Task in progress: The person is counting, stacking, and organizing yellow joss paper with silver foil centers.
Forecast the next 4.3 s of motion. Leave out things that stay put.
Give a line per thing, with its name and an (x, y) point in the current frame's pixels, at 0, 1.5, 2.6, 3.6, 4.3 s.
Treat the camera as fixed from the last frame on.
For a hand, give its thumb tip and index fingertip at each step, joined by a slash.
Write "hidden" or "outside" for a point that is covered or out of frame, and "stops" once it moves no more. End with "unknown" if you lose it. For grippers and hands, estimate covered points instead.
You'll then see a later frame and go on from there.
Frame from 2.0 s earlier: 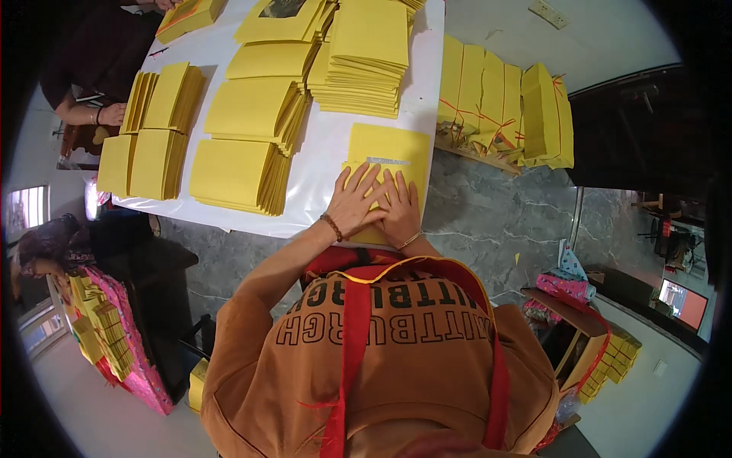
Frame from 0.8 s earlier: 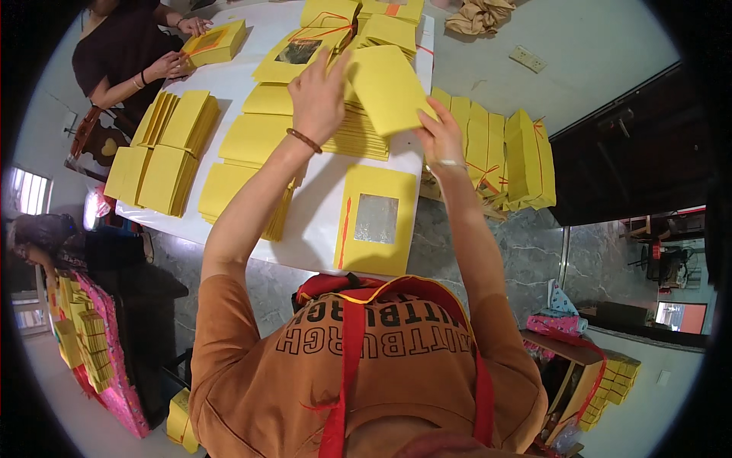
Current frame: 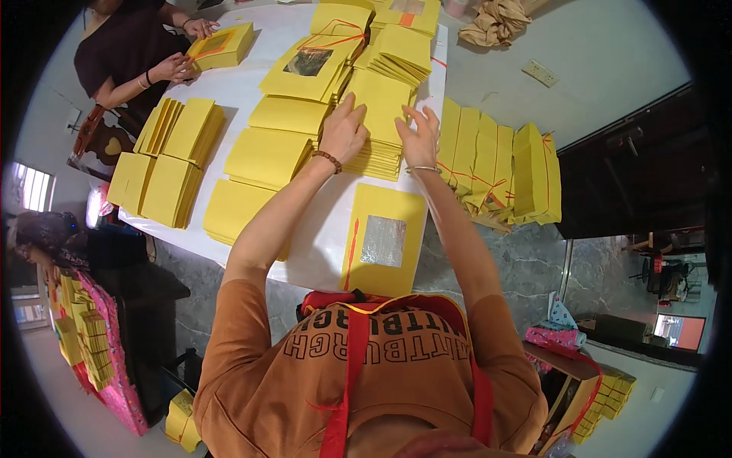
folded yellow joss paper with silver foil: (379, 105) (381, 127) hidden hidden hidden
left hand: (361, 125)/(363, 106) (353, 271)/(361, 261) (354, 287)/(365, 247) (354, 283)/(362, 270) (359, 261)/(356, 262)
right hand: (396, 123)/(404, 110) (397, 272)/(397, 262) (418, 253)/(418, 235) (406, 269)/(403, 265) (422, 261)/(405, 265)

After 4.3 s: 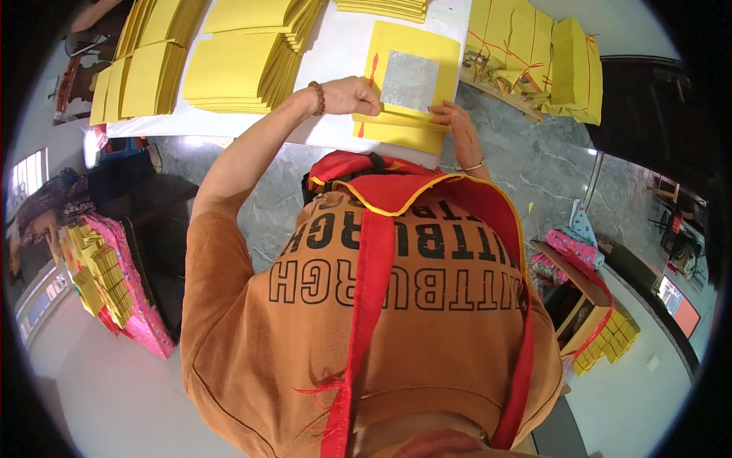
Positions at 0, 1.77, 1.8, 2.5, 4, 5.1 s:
folded yellow joss paper with silver foil: (409, 84) (409, 93) (409, 91) (407, 84) (405, 85) (449, 78)
left hand: (377, 113)/(373, 116) (365, 98)/(359, 102) (367, 93)/(359, 99) (370, 78)/(358, 81) (395, 84)/(398, 65) (423, 72)/(448, 55)
right hand: (454, 116)/(433, 121) (437, 125)/(436, 111) (437, 121)/(436, 107) (438, 102)/(441, 87) (392, 100)/(404, 73) (458, 66)/(452, 45)

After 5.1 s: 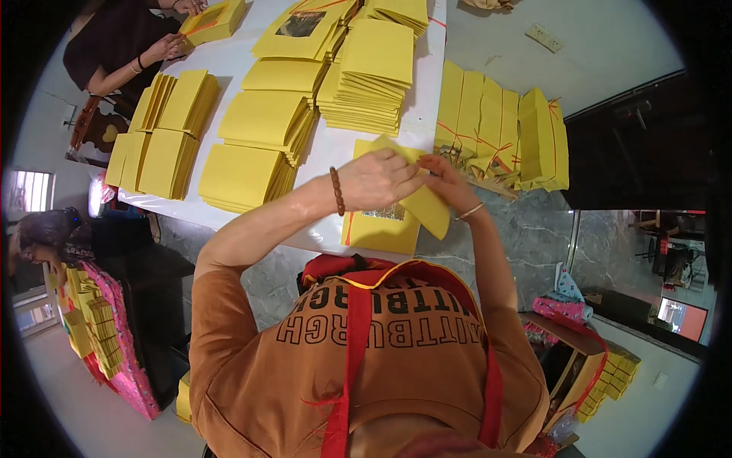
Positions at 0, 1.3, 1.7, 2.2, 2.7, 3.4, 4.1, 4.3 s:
folded yellow joss paper with silver foil: (416, 190) (376, 50) (376, 62) stops
folded yellow joss paper with silver foil: (383, 213) (383, 213) (383, 213) (384, 197) (383, 198) (383, 195) stops
left hand: (394, 190)/(413, 172) (371, 64)/(367, 45) (359, 72)/(358, 54) (344, 207)/(352, 192) (354, 241)/(361, 231) (356, 219)/(356, 221) (358, 215)/(356, 220) (343, 197)/(359, 183)
right hand: (424, 178)/(420, 157) (415, 89)/(416, 82) (429, 155)/(430, 143) (401, 214)/(397, 203) (404, 211)/(399, 207) (422, 201)/(401, 208) (404, 222)/(399, 209) (407, 217)/(401, 207)

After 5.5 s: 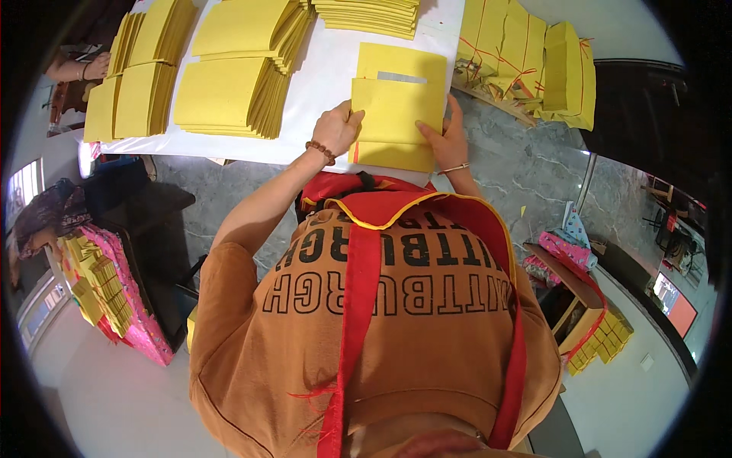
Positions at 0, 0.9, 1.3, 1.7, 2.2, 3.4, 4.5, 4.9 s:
folded yellow joss paper with silver foil: (398, 111) (394, 113) (394, 114) (395, 109) (396, 108) outside hidden hidden
stack of folded yellow joss papers: (371, 7) (371, 7) (371, 7) (371, 7) (371, 7) outside outside outside
left hand: (362, 113)/(351, 121) (408, 136)/(410, 105) (385, 119)/(395, 98) (378, 149)/(387, 108) (386, 127)/(392, 111) outside outside outside
right hand: (422, 123)/(427, 111) (416, 129)/(427, 108) (378, 138)/(387, 110) (380, 136)/(386, 105) (416, 123)/(419, 100) outside outside outside

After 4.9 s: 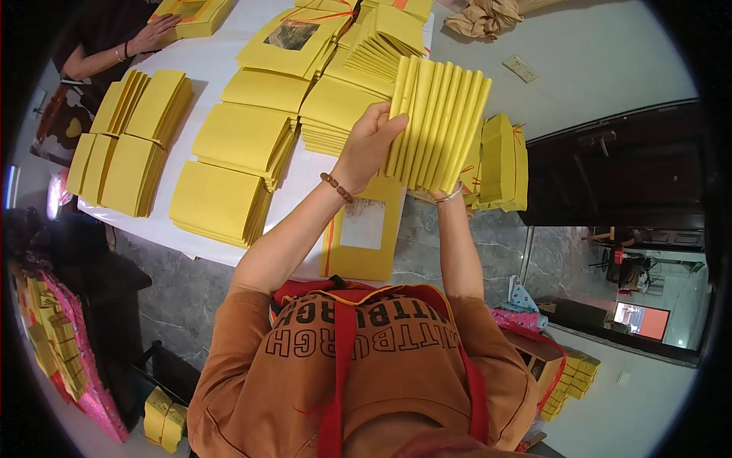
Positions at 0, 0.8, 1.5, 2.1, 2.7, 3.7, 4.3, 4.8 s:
stack of folded yellow joss papers: (435, 124) (444, 143) (429, 140) (422, 142) (378, 222) (386, 223) (370, 219) (370, 221)
left hand: (402, 116)/(401, 108) (423, 143)/(421, 116) (426, 154)/(412, 116) (425, 178)/(381, 108) (354, 256)/(340, 185) (376, 258)/(355, 202) (354, 242)/(347, 200) (348, 243)/(345, 200)
right hand: (446, 136)/(418, 120) (447, 154)/(423, 134) (444, 149)/(415, 134) (410, 174)/(438, 140) (373, 254)/(382, 221) (386, 256)/(398, 222) (392, 254)/(403, 190) (381, 253)/(426, 203)

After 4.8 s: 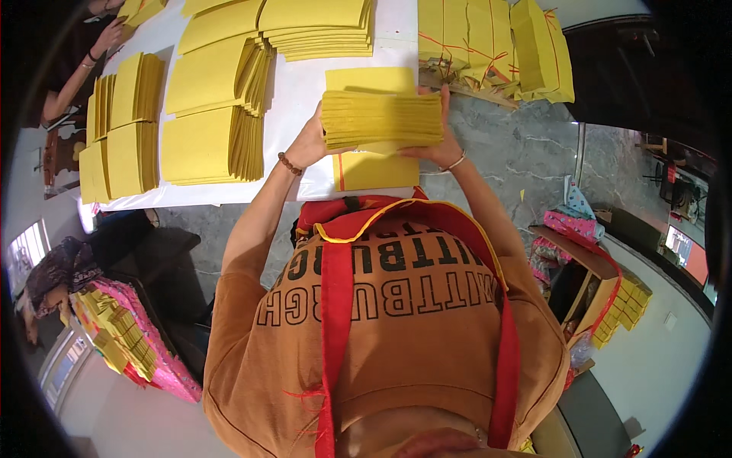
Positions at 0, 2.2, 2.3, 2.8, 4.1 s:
stack of folded yellow joss papers: (381, 119) (374, 112) (374, 115) (373, 110) (405, 72)
left hand: (357, 149)/(345, 102) (394, 140)/(402, 101) (397, 139)/(405, 100) (331, 160)/(341, 154) (358, 55)/(349, 39)
right hand: (399, 154)/(445, 89) (356, 146)/(356, 106) (363, 155)/(368, 108) (361, 132)/(358, 101) (433, 69)/(426, 16)

